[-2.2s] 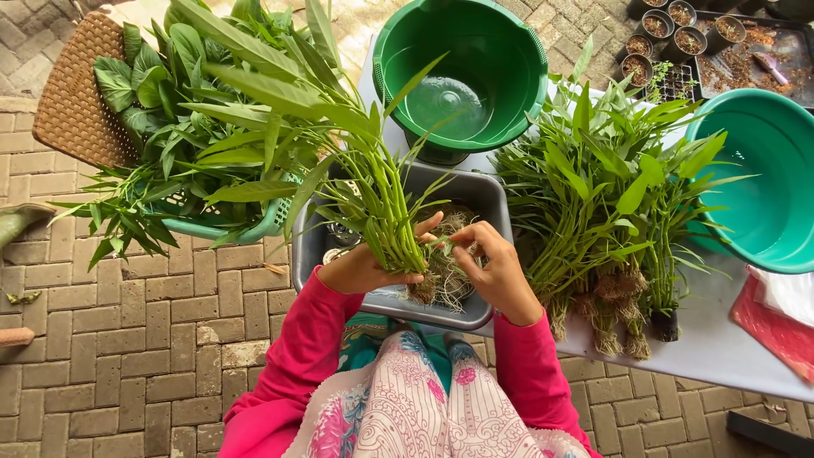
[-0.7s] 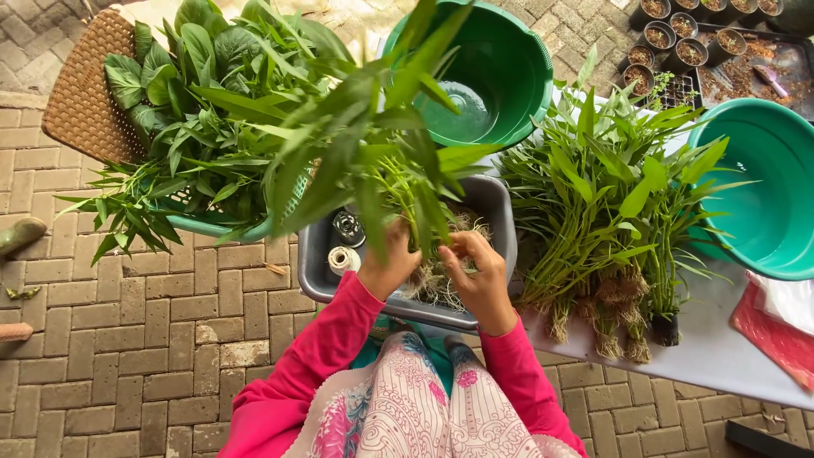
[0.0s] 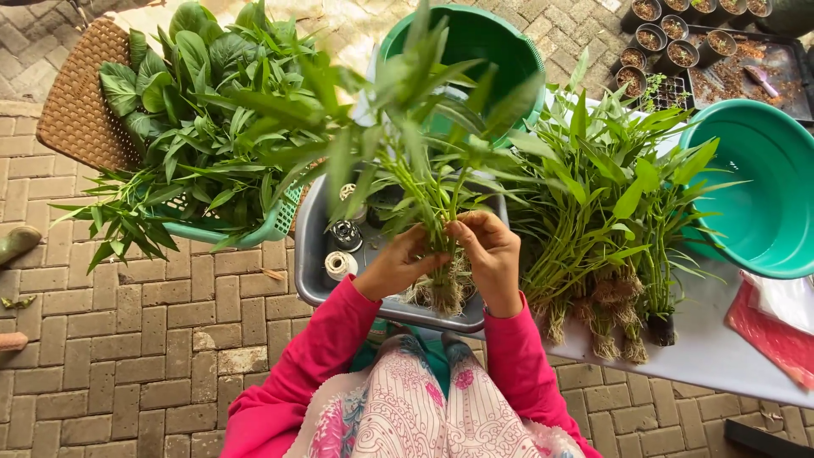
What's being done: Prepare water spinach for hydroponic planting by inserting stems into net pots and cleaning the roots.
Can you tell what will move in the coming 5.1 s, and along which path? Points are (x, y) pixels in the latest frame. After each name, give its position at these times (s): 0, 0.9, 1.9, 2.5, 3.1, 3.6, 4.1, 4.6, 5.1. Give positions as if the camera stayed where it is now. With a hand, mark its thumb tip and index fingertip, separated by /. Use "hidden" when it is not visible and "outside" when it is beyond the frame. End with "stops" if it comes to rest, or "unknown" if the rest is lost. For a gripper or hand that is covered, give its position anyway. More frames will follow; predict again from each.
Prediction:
thick water spinach bunch: (417, 172) (451, 159) (446, 148) (455, 151) (530, 167) (568, 185) (369, 162) (340, 160) (572, 190)
slender water spinach bunch: (665, 239) (665, 239) (665, 239) (665, 239) (665, 239) (665, 239) (665, 239) (665, 239) (627, 215)
black plastic net pot: (661, 329) (661, 329) (661, 329) (661, 329) (661, 329) (661, 329) (661, 329) (661, 329) (630, 303)
left hand: (445, 264)/(450, 232) (448, 263)/(444, 235) (430, 245)/(426, 205) (455, 222)/(462, 194) (534, 224)/(527, 197) (569, 228)/(562, 209) (421, 214)/(407, 194) (375, 214)/(360, 195) (542, 248)/(542, 223)
right hand: (459, 225)/(457, 220) (469, 234)/(465, 217) (437, 268)/(443, 243) (467, 283)/(461, 257) (513, 298)/(506, 287) (549, 312)/(530, 321) (456, 274)/(443, 260) (434, 265)/(434, 248) (617, 287)/(642, 272)

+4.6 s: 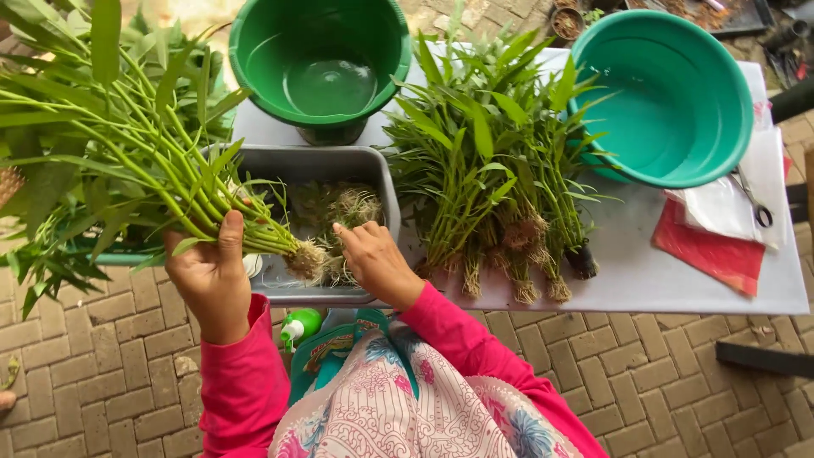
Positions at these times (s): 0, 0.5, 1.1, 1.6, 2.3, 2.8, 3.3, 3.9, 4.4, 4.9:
thick water spinach bunch: (146, 165) (432, 148) (500, 147) (523, 174) stops
slender water spinach bunch: (560, 178) (549, 161) (743, 169) (696, 152) (155, 199) (109, 212) (138, 206) (125, 180) (111, 218) (102, 210)
black plastic net pot: (581, 262) (567, 248) (674, 264) (637, 261) (313, 237) (292, 233) (306, 241) (285, 235) (302, 226) (290, 225)
left hand: (236, 213)/(216, 197) (431, 212)/(428, 187) (499, 212)/(485, 193) (489, 246)/(475, 221) (300, 225)/(309, 212) (300, 242)/(277, 209) (299, 254)/(288, 217) (279, 231)/(271, 198) (309, 235)/(289, 210) (296, 234)/(276, 212)
right hand: (350, 251)/(345, 234) (556, 236)/(577, 216) (696, 242)/(705, 230) (661, 246)/(668, 228) (381, 215)/(359, 208) (341, 236)/(338, 217) (376, 224)/(370, 227) (356, 233)/(349, 227) (353, 228)/(350, 224) (359, 237)/(357, 237)

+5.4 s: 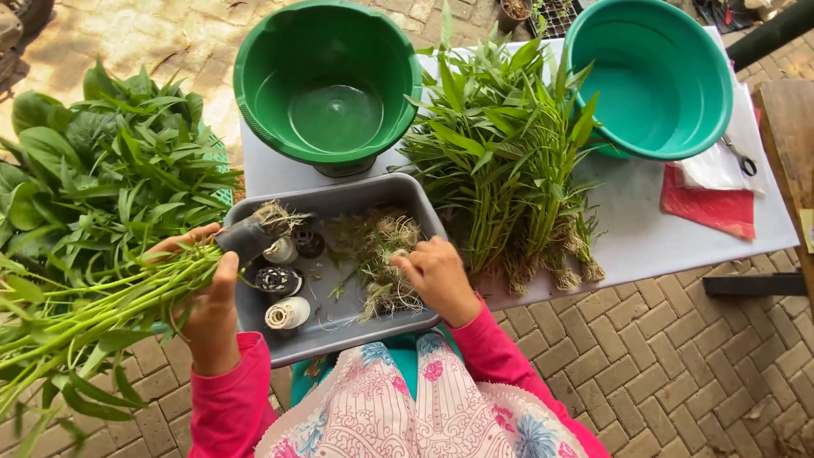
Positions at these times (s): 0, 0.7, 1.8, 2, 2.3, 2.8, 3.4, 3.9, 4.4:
slender water spinach bunch: (89, 305) (112, 297) (108, 300) (118, 288) (123, 275) stops
black plastic net pot: (244, 239) (279, 243) (277, 251) (279, 248) (286, 245) (282, 245) (288, 248) stops
left hand: (233, 255)/(193, 239) (268, 255)/(232, 230) (267, 263)/(236, 240) (269, 261)/(235, 236) (274, 258)/(242, 232) (271, 257)/(239, 233) (276, 260)/(246, 234) stops
right hand: (400, 256)/(411, 263) (377, 284)/(389, 283) (480, 198)/(479, 193) (473, 207)/(475, 199) (459, 216)/(463, 213) (528, 236)/(521, 228) (500, 231)/(500, 229) (487, 229)/(492, 224) (490, 232)/(494, 230)

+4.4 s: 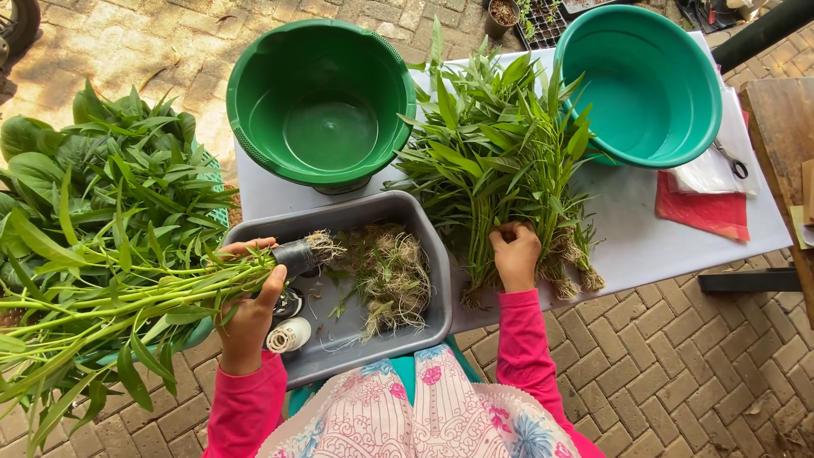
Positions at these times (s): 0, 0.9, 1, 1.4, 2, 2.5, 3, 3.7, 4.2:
slender water spinach bunch: (134, 295) (79, 340) (79, 353) (58, 393) (83, 356) (114, 313) (60, 335) (38, 344) (31, 343)
black plastic net pot: (294, 258) (257, 250) (256, 260) (235, 291) (265, 285) (311, 274) (364, 244) (311, 228) (309, 236)
small loose green leaf: hidden (525, 191) (471, 198) hidden hidden hidden hidden hidden hidden
left hand: (281, 269)/(251, 246) (246, 265)/(211, 248) (244, 274)/(199, 259) (222, 306)/(174, 295) (253, 295)/(220, 276) (294, 282)/(269, 259) (207, 278)/(209, 268) (187, 275)/(184, 267) (181, 275)/(178, 265)
right hand: (495, 230)/(499, 229) (516, 197)/(510, 203) (462, 201)/(458, 209) (323, 291)/(313, 271) (419, 391)/(411, 386) (394, 297)/(388, 271) (367, 266)/(367, 237) (317, 239)/(296, 205) (314, 247)/(298, 214)

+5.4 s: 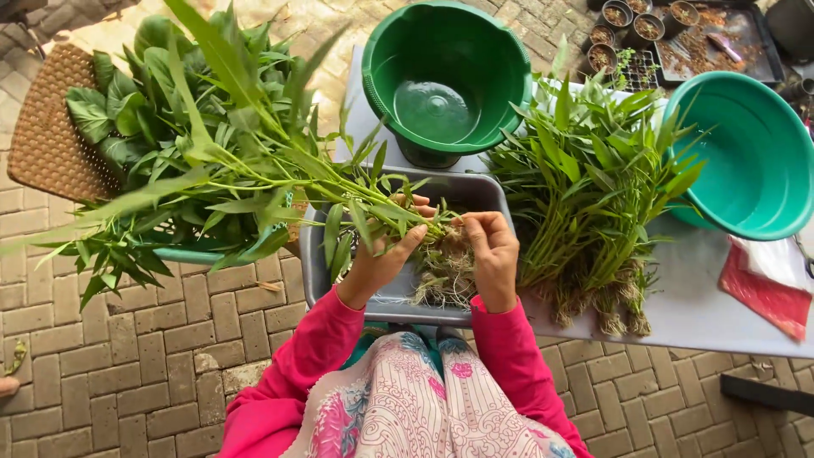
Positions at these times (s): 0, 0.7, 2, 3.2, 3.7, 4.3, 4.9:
slender water spinach bunch: (293, 172) (300, 176) (289, 186) (296, 177) (279, 182) (308, 195) (343, 210)
left hand: (422, 227)/(424, 205) (423, 231)/(428, 213) (409, 220)/(410, 196) (412, 219)/(416, 211) (403, 211)/(404, 206) (430, 235)/(428, 207) (431, 243)/(432, 216)
right hand: (469, 223)/(463, 223) (467, 233)/(462, 232) (470, 241)/(460, 226) (472, 240)/(466, 243) (480, 241)/(480, 244) (454, 241)/(460, 228) (470, 240)/(470, 232)

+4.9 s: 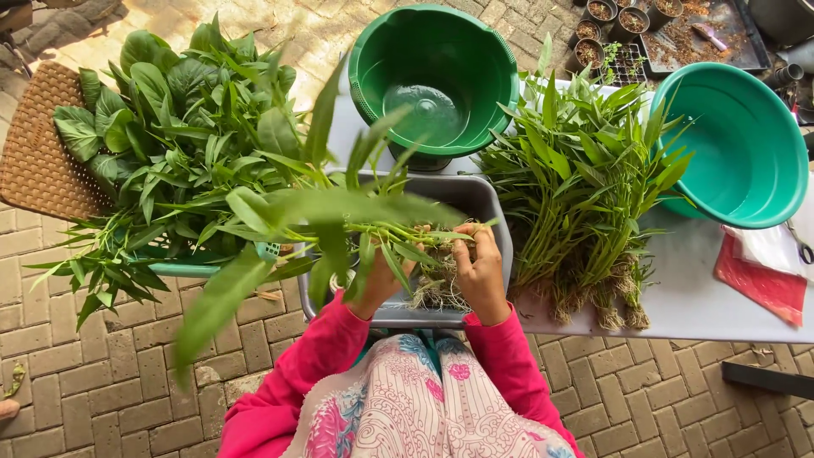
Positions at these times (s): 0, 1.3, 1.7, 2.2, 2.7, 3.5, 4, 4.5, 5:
slender water spinach bunch: (331, 216) (302, 184) (303, 183) (323, 184) (385, 180) (422, 170) (410, 173) (415, 166) (421, 166)
left hand: (420, 245)/(419, 218) (407, 241)/(408, 214) (405, 236)/(399, 202) (425, 244)/(427, 216) (442, 254)/(440, 207) (445, 265)/(441, 241) (439, 255)/(429, 225) (437, 245)/(419, 214) (438, 243)/(424, 216)
right hand: (459, 241)/(459, 233) (464, 239)/(460, 243) (456, 247)/(453, 242) (445, 241)/(446, 236) (476, 232)/(471, 234) (435, 239)/(438, 230) (488, 217)/(493, 219) (462, 249)/(468, 248) (433, 248)/(438, 245)

